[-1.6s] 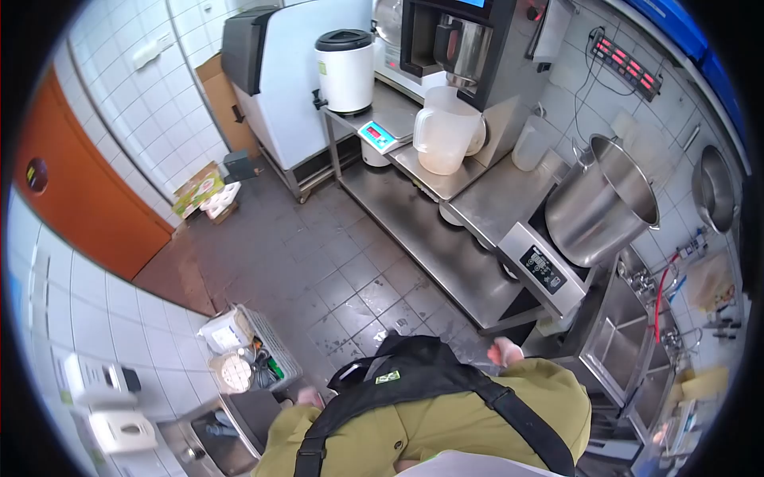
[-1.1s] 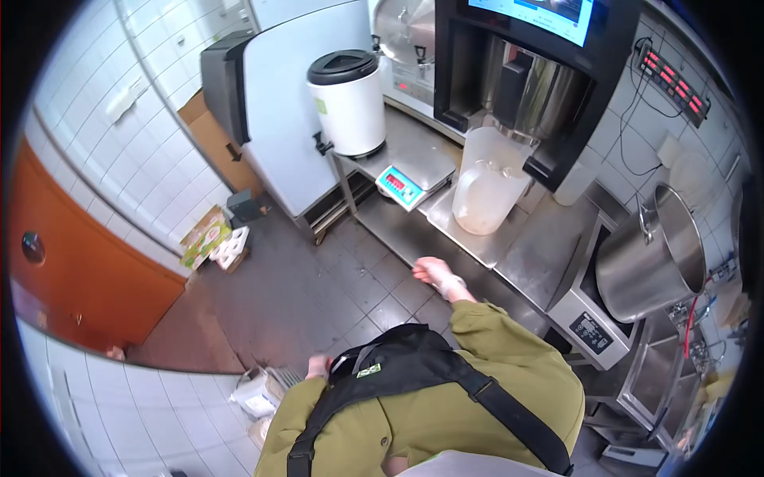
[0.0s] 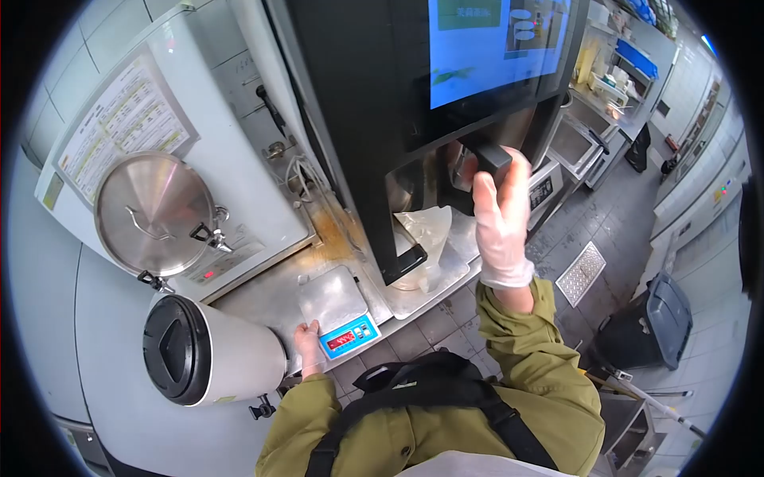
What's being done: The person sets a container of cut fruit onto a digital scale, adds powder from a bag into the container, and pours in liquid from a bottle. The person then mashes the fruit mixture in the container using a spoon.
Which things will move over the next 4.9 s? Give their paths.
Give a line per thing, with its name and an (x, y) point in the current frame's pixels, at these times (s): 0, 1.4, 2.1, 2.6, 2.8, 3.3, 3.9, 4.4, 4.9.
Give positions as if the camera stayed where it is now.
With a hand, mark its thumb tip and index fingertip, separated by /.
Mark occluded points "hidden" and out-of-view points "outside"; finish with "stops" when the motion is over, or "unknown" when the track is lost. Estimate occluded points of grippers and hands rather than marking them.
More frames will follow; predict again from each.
digital scale with blue panel: (338, 310) (344, 339) (339, 313) (342, 310) (350, 312) (401, 396) (590, 308) (673, 262) (683, 214)
steel tea brewing pot with black handle: (444, 173) (475, 190) (420, 170) (429, 164) (429, 164) hidden hidden hidden hidden
left hand: (315, 324)/(308, 325) (308, 320)/(313, 322) (318, 317)/(312, 321) (317, 314)/(308, 314) (330, 312)/(332, 314) (378, 402)/(381, 395) (583, 306)/(577, 309) (678, 249)/(675, 258) (682, 199)/(676, 205)
right hand: (480, 172)/(485, 158) (580, 260)/(562, 238) (488, 170)/(472, 161) (512, 347)/(511, 349) (518, 356)/(516, 356) (541, 430)/(537, 434) (614, 293)/(608, 301) (674, 289)/(665, 286) (686, 227)/(680, 225)

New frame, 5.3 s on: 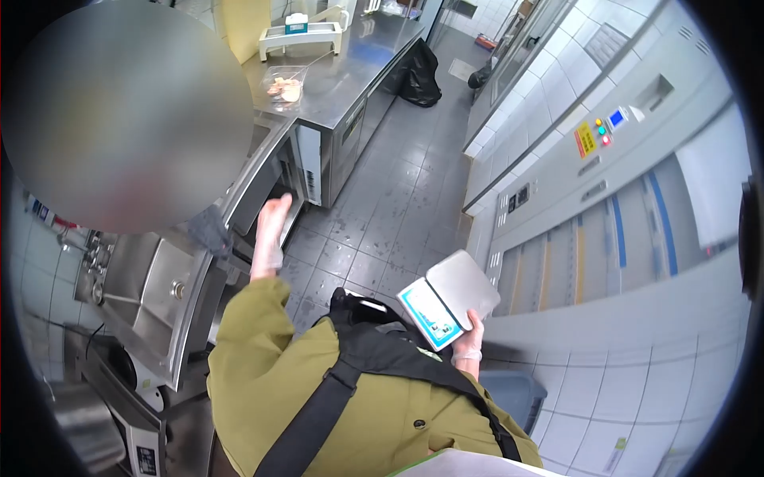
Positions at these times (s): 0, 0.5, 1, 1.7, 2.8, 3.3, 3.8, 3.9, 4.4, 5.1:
digital scale with blue panel: (449, 299) (482, 242) (470, 99) (409, 26) (396, 29) stops
clear container of cut fruit: (284, 88) (286, 83) (315, 67) (394, 3) (391, 12) (390, 16) stops
smartphone: hidden hidden hidden hidden hidden hidden (424, 34) (423, 40) (415, 55) (415, 70)
left hand: (292, 199)/(284, 204) (287, 81)/(288, 89) (315, 71)/(314, 75) (391, 5)/(392, 7) (384, 7)/(377, 12) (390, 16)/(391, 19) (417, 29)/(411, 31) (421, 37)/(416, 37) stops
right hand: (472, 311)/(465, 303) (497, 252)/(488, 254) (480, 101)/(481, 108) (414, 24)/(410, 28) (408, 30)/(407, 33) (419, 32)/(418, 34) (428, 31)/(423, 29) (427, 36)/(422, 35) stops

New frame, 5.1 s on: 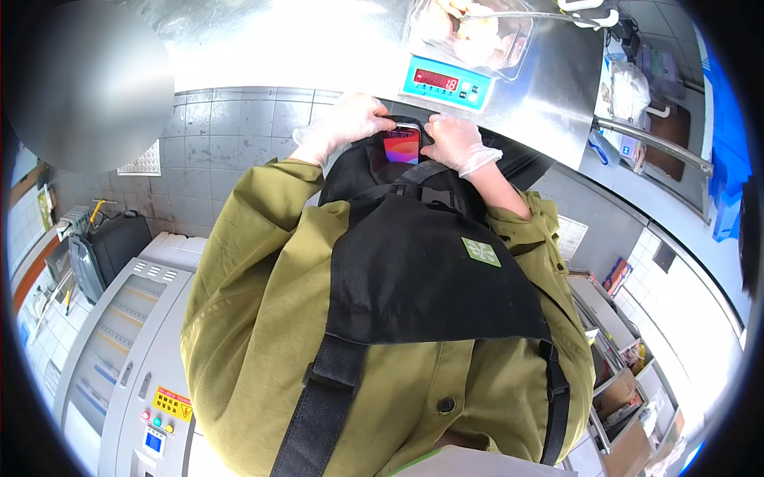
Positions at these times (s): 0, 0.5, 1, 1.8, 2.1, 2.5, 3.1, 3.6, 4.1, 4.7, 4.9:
clear plastic bag of white powder: hidden hidden hidden hidden hidden hidden (724, 262) (707, 285) (648, 286) (638, 177) (626, 166)
lime green bag clip: hidden hidden hidden hidden hidden hidden hidden (736, 281) (680, 262) (646, 155) (643, 154)
left hand: (391, 127)/(384, 122) (386, 134)/(385, 119) (426, 113)/(433, 94) (502, 125)/(480, 98) (644, 161)/(654, 138) (716, 201)/(730, 216) (720, 197)/(731, 216) (721, 197)/(733, 218) (654, 227)/(664, 208) (649, 113)/(650, 117) (667, 115)/(661, 121)
right hand: (428, 150)/(434, 137) (430, 163)/(435, 137) (471, 165)/(482, 160) (732, 261)/(730, 258) unknown

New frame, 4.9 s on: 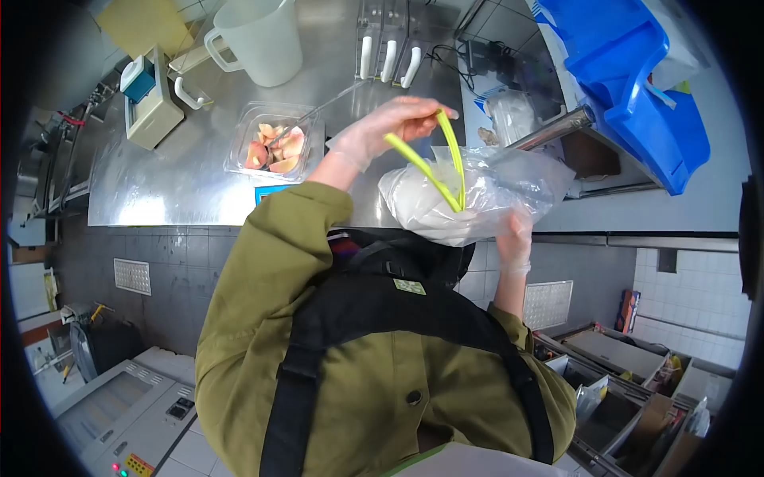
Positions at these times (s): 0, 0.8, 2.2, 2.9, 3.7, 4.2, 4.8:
clear plastic bag of white powder: (468, 194) (440, 165) (325, 168) (331, 166) (332, 155) (321, 157) (350, 139)
lime green bag clip: (439, 167) (373, 238) (340, 271) (340, 262) (341, 257) (337, 250) (339, 248)
left hand: (435, 104)/(450, 116) (378, 171)/(376, 159) (389, 256)/(416, 200) (392, 244)/(410, 198) (395, 236)/(410, 189) (386, 225)/(395, 184) (392, 225)/(403, 185)
right hand: (512, 220)/(511, 196) (506, 167)/(501, 157) (251, 101)/(261, 93) (259, 86)/(267, 81) (275, 85)/(284, 81) (253, 86)/(262, 81) (336, 72)/(338, 67)

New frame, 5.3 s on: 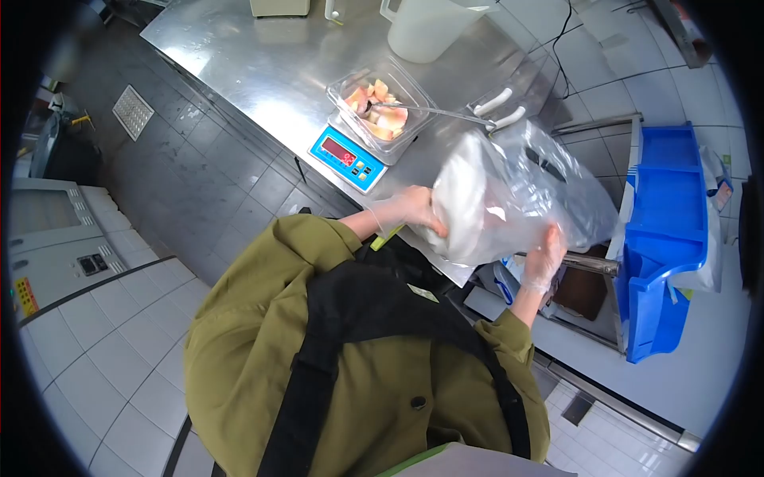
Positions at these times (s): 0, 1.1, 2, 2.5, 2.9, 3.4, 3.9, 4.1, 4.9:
clear plastic bag of white powder: (507, 197) (547, 229) (507, 234) (524, 236) (495, 233) (500, 239) (489, 233) (459, 235) (458, 437)
lime green bag clip: (386, 236) (500, 180) (506, 192) (502, 205) (487, 201) (488, 205) (465, 191) (449, 197) (495, 418)
left hand: (435, 235)/(440, 205) (500, 130)/(500, 140) (493, 192)/(495, 185) (488, 207)/(500, 198) (469, 191)/(484, 171) (458, 191)/(479, 171) (412, 211)/(419, 244) (410, 218)/(429, 245) (300, 258)/(299, 258)
right hand: (555, 231)/(552, 220) (469, 237)/(477, 224) (502, 225)/(512, 206) (495, 222)/(514, 201) (491, 229)/(499, 211) (505, 242)/(529, 227) (503, 247)/(510, 231) (484, 257)/(488, 246) (471, 449)/(464, 440)

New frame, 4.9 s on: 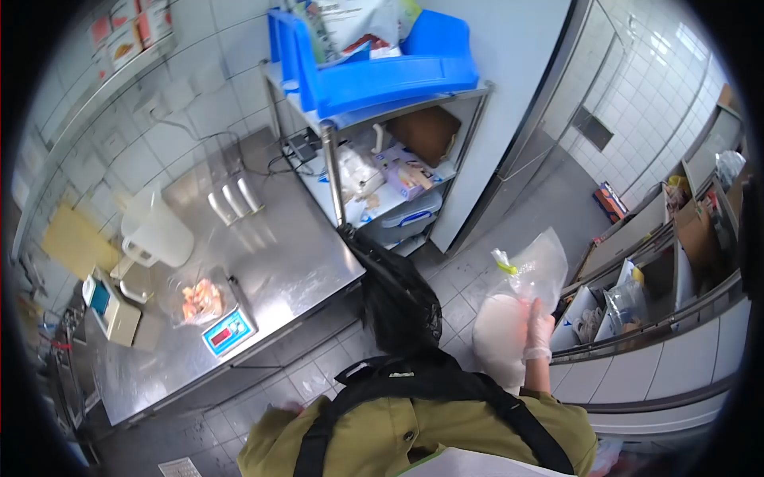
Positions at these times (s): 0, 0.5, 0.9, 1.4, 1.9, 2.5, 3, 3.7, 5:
clear plastic bag of white powder: (516, 310) (548, 102) (451, 17) hidden hidden hidden hidden hidden hidden
lime green bag clip: (505, 262) (544, 45) hidden hidden hidden hidden hidden hidden hidden
stainless steel fridge door: (298, 334) (298, 334) (298, 334) (302, 340) (288, 340) (375, 348) (388, 346) (388, 346) (192, 391)
bottle of pink liquid: hidden hidden hidden hidden hidden (277, 326) (277, 326) (278, 328) (157, 330)
left hand: (309, 397)/(310, 397) (348, 390)/(349, 389) (383, 445)/(380, 446) (241, 369)/(239, 369) (228, 379)/(247, 373) (315, 367)/(317, 373) (309, 334)/(311, 335) (276, 325)/(280, 329) (143, 323)/(146, 299)
right hand: (536, 296)/(528, 301) (579, 88)/(566, 86) (471, 28)/(461, 30) (458, 286)/(456, 294) (305, 391)/(313, 386) (382, 392)/(408, 376) (410, 378)/(426, 359) (414, 377)/(428, 359) (196, 322)/(184, 275)

